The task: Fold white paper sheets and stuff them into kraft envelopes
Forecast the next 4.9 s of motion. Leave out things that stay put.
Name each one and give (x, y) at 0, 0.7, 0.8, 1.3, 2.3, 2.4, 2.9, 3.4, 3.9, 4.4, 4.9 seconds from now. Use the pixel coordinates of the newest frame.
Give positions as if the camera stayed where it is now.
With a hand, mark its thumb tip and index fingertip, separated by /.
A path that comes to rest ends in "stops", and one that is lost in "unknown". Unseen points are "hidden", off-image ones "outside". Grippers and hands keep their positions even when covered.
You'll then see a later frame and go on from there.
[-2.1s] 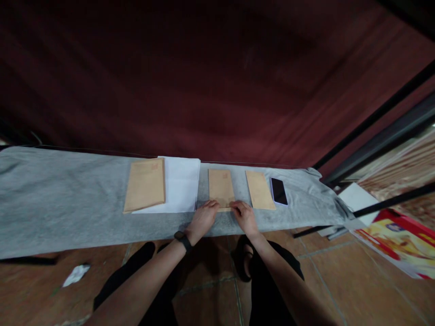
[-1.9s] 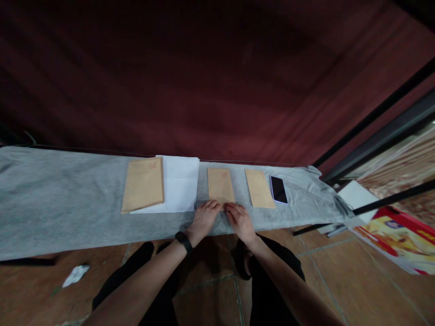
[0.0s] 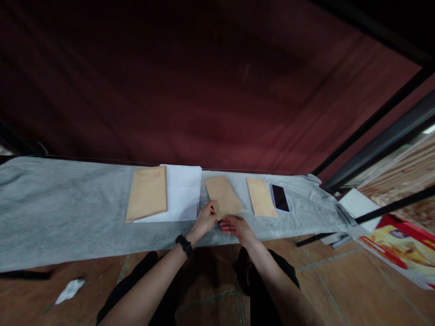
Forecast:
left hand: (215, 216)/(218, 202) (223, 206)/(225, 196) (224, 201)/(226, 192) (231, 199)/(233, 191) (233, 237)/(231, 220) (231, 239)/(229, 221) (218, 230)/(223, 221) (214, 224)/(221, 219) (232, 231)/(229, 213) (233, 234)/(231, 217) (233, 232)/(233, 218)
right hand: (226, 215)/(223, 221) (224, 226)/(225, 211) (225, 226)/(225, 211) (240, 218)/(231, 212) (232, 229)/(231, 214) (234, 228)/(234, 213) (227, 224)/(225, 211) (227, 214)/(226, 203) (229, 214)/(227, 202) (230, 214)/(230, 202) (228, 212)/(225, 202)

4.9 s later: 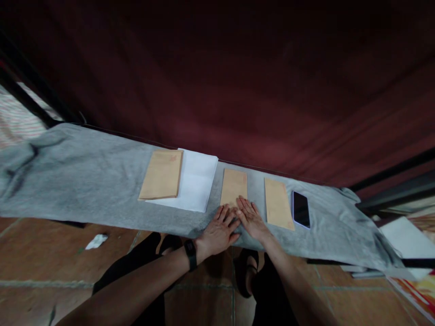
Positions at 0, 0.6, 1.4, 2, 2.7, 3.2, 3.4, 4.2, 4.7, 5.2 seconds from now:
kraft envelope: (234, 192) (234, 194) (234, 193) (247, 187) (278, 202) stops
white paper sheet: (190, 178) (190, 178) (190, 178) (190, 178) (190, 178) (190, 178) (190, 178) (190, 178) (190, 181) (224, 195)
left hand: (239, 236)/(242, 220) (239, 235)/(242, 219) (237, 237)/(238, 219) (234, 226)/(239, 209) (228, 223)/(236, 209) (226, 224)/(234, 213) (226, 224)/(234, 214) (205, 204)/(200, 192) (196, 198)/(198, 199) (245, 224)/(244, 222)
right hand: (238, 213)/(237, 200) (233, 185)/(234, 175) (238, 218)/(235, 207) (259, 209)/(264, 212) (295, 223)/(293, 223) (287, 220)/(290, 216) (268, 223)/(272, 210) (260, 214)/(261, 204) (234, 205)/(229, 200) (241, 199)/(241, 198)

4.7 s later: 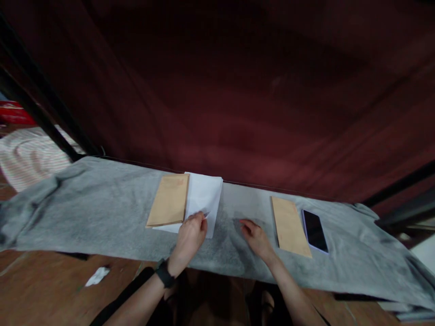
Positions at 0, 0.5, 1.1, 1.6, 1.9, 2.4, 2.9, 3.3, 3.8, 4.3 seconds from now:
white paper sheet: (196, 204) (232, 217) (245, 222) (242, 222) (241, 222) (241, 220) (242, 220) (243, 221) (240, 221) (237, 223)
left hand: (203, 222)/(206, 223) (255, 249)/(254, 247) (218, 218)/(223, 207) (215, 214)/(218, 206) (219, 212)/(221, 202) (237, 223)/(238, 210) (238, 234)/(240, 217) (234, 240)/(232, 222) (245, 205)/(247, 195) (236, 198)/(233, 189)
right hand: (242, 228)/(237, 222) (249, 221)/(249, 220) (264, 226)/(261, 220) unknown

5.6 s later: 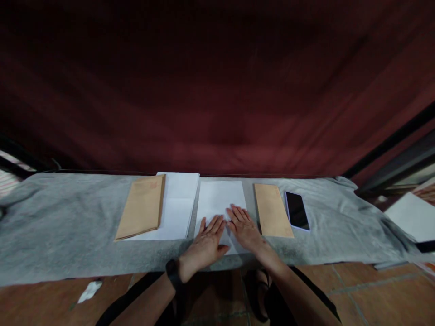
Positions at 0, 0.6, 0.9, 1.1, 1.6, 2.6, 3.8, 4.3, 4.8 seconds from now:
white paper sheet: (222, 215) (223, 214) (225, 212) (227, 206) (231, 187) (224, 217) (223, 217) (223, 217) (221, 212)
left hand: (226, 250)/(227, 225) (209, 238)/(217, 237) (211, 226)/(211, 229) (207, 219)/(207, 206) (202, 198)/(200, 200) (209, 211)/(213, 196) (216, 261)/(227, 240) (208, 234)/(209, 238) (204, 214)/(204, 207)
right hand: (230, 224)/(228, 210) (250, 225)/(236, 216) (251, 225)/(251, 227) (249, 214)/(248, 219) (266, 197)/(261, 190) (233, 220)/(233, 207) (236, 226)/(239, 212) (255, 240)/(237, 230) (245, 227)/(246, 236)

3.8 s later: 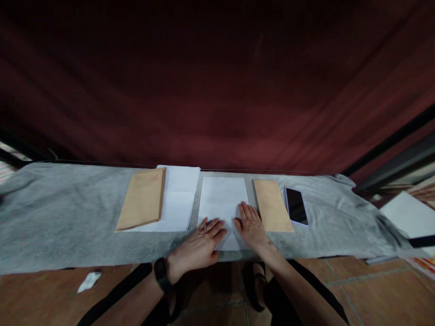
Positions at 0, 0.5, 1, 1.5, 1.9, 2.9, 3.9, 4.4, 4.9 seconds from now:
left hand: (216, 252)/(227, 233) (209, 226)/(210, 230) (206, 206)/(205, 200) (205, 204)/(204, 203) (204, 205)/(201, 192) (229, 212)/(228, 199) (225, 209)/(227, 196) (225, 208)/(227, 197) (218, 205)/(216, 193)
right hand: (237, 220)/(240, 206) (255, 233)/(237, 223) (245, 221)/(246, 229) (247, 212)/(247, 217) (247, 215)/(249, 212) (228, 214)/(226, 201) (229, 204)/(230, 194) (228, 204)/(229, 193) (232, 204)/(238, 193)

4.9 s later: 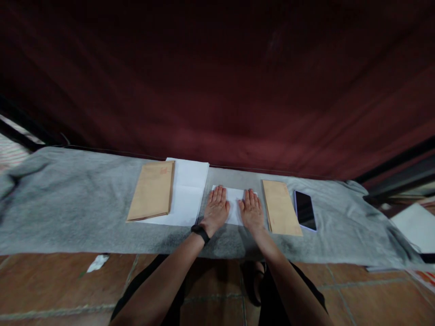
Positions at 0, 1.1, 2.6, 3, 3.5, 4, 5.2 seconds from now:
white paper sheet: (233, 206) (234, 206) (234, 206) (234, 210) (239, 208) (232, 196) (233, 208)
left hand: (226, 203)/(225, 190) (222, 216)/(219, 201) (230, 217)/(228, 200) (226, 227)/(230, 208) (219, 206)/(225, 194) (217, 205)/(222, 191) (233, 217)/(226, 200)
right hand: (241, 202)/(247, 192) (241, 224)/(248, 209) (246, 196)/(247, 190) (246, 197)/(248, 193) (252, 197)/(253, 199) (246, 203)/(246, 204) (242, 206)/(244, 194)

